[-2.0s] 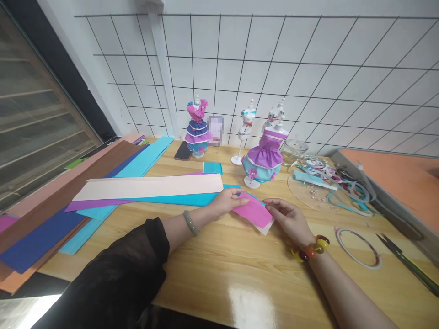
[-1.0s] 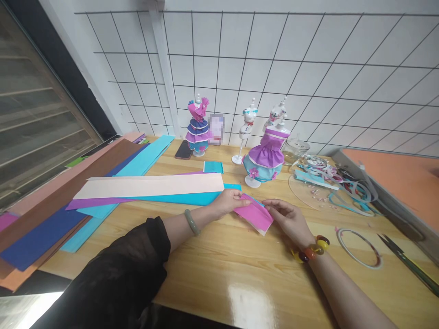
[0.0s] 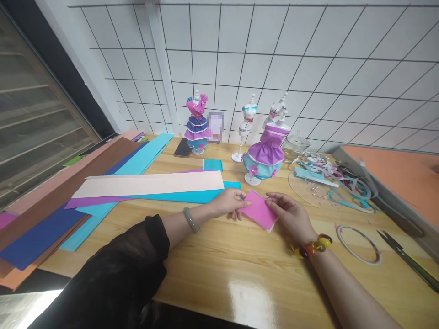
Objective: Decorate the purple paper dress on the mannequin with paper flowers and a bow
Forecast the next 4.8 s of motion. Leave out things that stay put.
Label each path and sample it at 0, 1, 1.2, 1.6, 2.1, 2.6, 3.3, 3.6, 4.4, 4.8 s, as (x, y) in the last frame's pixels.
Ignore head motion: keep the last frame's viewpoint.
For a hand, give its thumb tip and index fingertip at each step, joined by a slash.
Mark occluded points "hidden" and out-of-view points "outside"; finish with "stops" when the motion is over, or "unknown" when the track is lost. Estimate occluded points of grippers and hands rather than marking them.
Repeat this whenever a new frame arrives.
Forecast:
stack of pink, white and blue paper: (259, 210) (261, 216) (257, 219) (257, 220) (257, 212) (256, 213) (256, 211) (258, 207) (250, 188) (252, 189)
black and yellow thread snips: (407, 259) (407, 259) (407, 259) (407, 259) (407, 259) (407, 259) hidden hidden (286, 208) (266, 217)
left hand: (254, 205)/(250, 205) (258, 212)/(254, 211) (259, 211)/(256, 214) (257, 209)/(249, 214) (255, 204)/(253, 207) (254, 206)/(249, 209) (252, 204)/(249, 207) (253, 199)/(250, 202) (242, 185)/(241, 189) (244, 185)/(243, 189)

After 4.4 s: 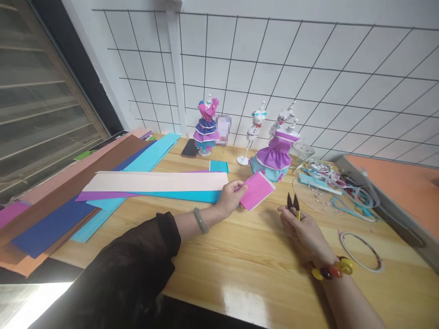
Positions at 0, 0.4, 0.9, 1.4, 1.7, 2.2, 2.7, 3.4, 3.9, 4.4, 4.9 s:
stack of pink, white and blue paper: (257, 190) (259, 191) (260, 196) (259, 196) (260, 197) (260, 197) (263, 204) (267, 220) stops
black and yellow thread snips: (294, 210) (276, 218) (274, 221) (273, 221) (273, 220) (273, 220) (300, 208) stops
left hand: (249, 187)/(248, 191) (252, 187)/(250, 191) (252, 190)/(251, 194) (253, 190)/(252, 194) (254, 191)/(253, 194) (254, 191)/(253, 194) (259, 198)/(256, 201) (265, 211)/(263, 213) stops
right hand: (280, 211)/(277, 216) (278, 211)/(266, 218) (273, 215)/(271, 229) (273, 215)/(268, 224) (273, 214)/(266, 221) (273, 214)/(266, 222) (285, 209)/(287, 203) stops

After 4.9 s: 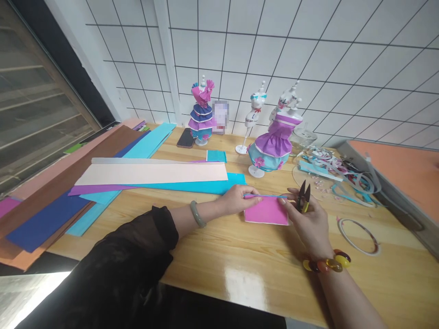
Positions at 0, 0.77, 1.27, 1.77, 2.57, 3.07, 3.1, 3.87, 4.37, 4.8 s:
stack of pink, white and blue paper: (265, 210) (265, 210) (263, 197) (258, 184) (260, 186) stops
black and yellow thread snips: (303, 198) (300, 198) (289, 197) (283, 201) (272, 208) stops
left hand: (263, 200)/(261, 202) (263, 200)/(260, 204) (258, 188)/(255, 193) (251, 178)/(248, 184) (252, 181)/(251, 186) stops
right hand: (281, 199)/(286, 190) (281, 199)/(284, 191) (271, 203)/(271, 198) unknown

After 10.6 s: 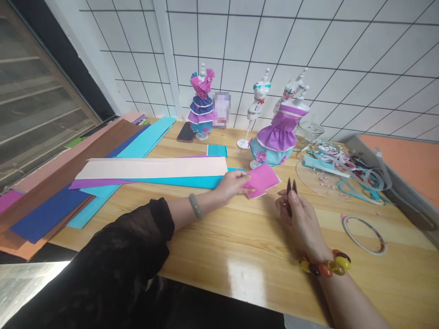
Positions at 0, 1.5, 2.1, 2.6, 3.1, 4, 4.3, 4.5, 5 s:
stack of pink, white and blue paper: (261, 181) (265, 185) (267, 187) (267, 188) (268, 187) (268, 188) (267, 188) (268, 190) (268, 196)
black and yellow thread snips: (291, 196) (270, 201) stops
left hand: (257, 176)/(252, 180) (262, 178)/(257, 184) (263, 181)/(259, 187) (263, 182)/(259, 188) (263, 182)/(259, 188) (263, 182)/(259, 188) (263, 182)/(258, 187) (264, 185)/(261, 191) (267, 190)/(266, 196)
right hand: (286, 194)/(275, 201) (270, 200)/(274, 216) (271, 198)/(273, 218) (271, 199)/(276, 218) stops

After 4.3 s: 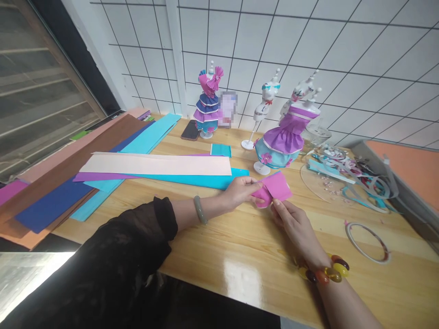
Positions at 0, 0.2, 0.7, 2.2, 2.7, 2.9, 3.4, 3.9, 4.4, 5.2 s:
stack of pink, white and blue paper: (271, 190) (272, 192) (272, 198) (272, 199) (263, 204) (264, 204) (265, 214) (264, 249) (261, 252) (264, 208)
black and yellow thread snips: (274, 201) (275, 201) (275, 200) (272, 200) (286, 201) (291, 201) (298, 198) (278, 193) stops
small pink paper piece: hidden hidden hidden hidden hidden (275, 187) (305, 194) stops
small white paper piece: hidden hidden hidden hidden hidden hidden hidden (252, 193) (274, 185) (298, 193)
left hand: (267, 184)/(262, 189) (269, 187)/(265, 192) (271, 193)/(269, 198) (270, 194)/(269, 199) (267, 192)/(266, 197) (266, 190)/(265, 195) (273, 200)/(268, 207) (282, 241)/(274, 245) (280, 246)/(274, 249) (270, 193)/(270, 199)

